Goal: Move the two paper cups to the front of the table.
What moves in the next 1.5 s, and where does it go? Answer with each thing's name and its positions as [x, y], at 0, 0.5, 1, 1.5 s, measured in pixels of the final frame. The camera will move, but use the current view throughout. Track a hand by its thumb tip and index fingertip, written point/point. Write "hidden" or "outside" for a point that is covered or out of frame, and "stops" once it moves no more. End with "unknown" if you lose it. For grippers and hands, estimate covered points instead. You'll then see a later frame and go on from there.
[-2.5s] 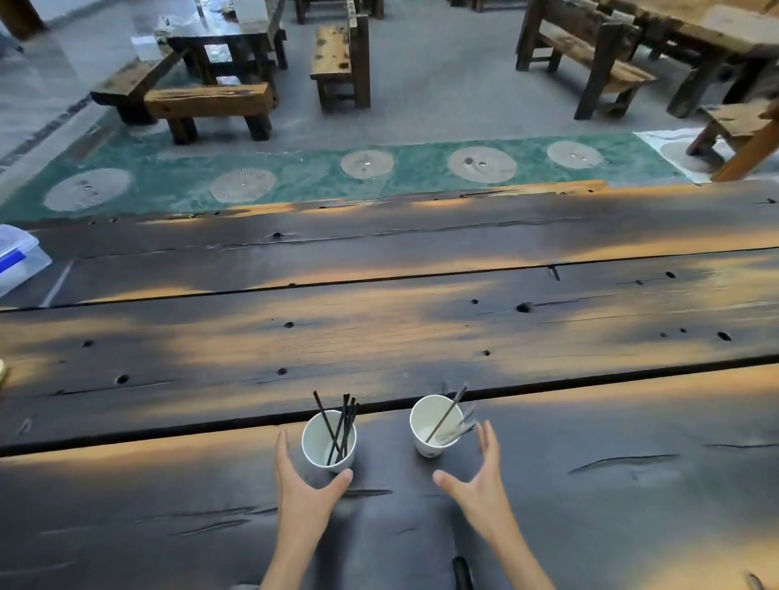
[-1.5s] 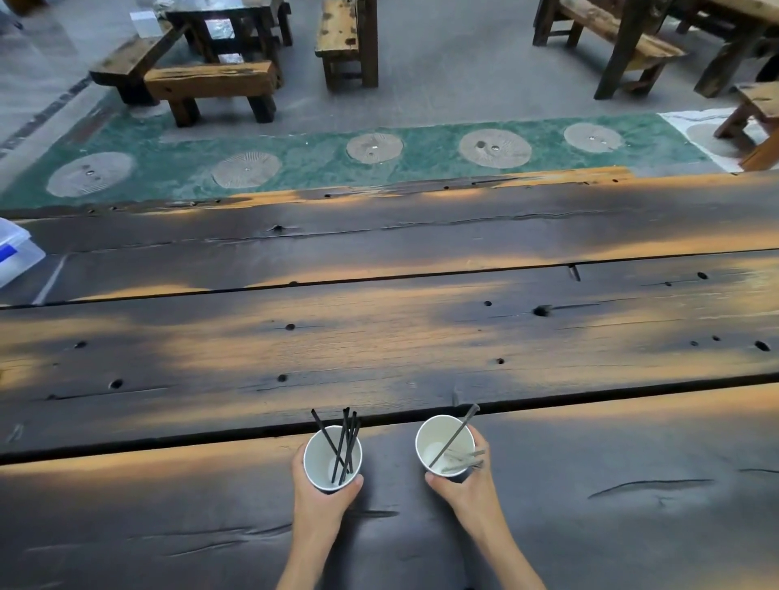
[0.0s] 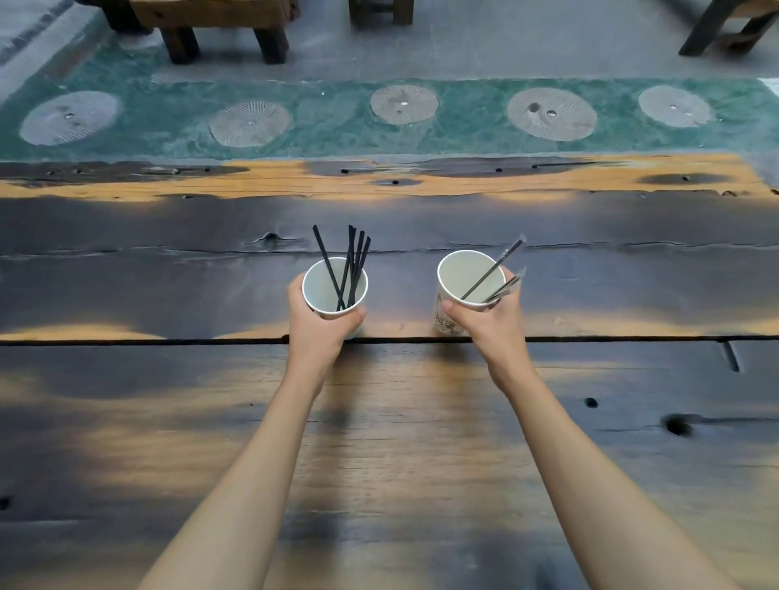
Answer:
left hand: [365, 312]/[320, 275] [368, 304]/[325, 269] [357, 326]/[290, 288] [338, 446]/[204, 294]
right hand: [442, 304]/[478, 274] [433, 304]/[469, 271] [452, 309]/[511, 273] [537, 402]/[665, 263]

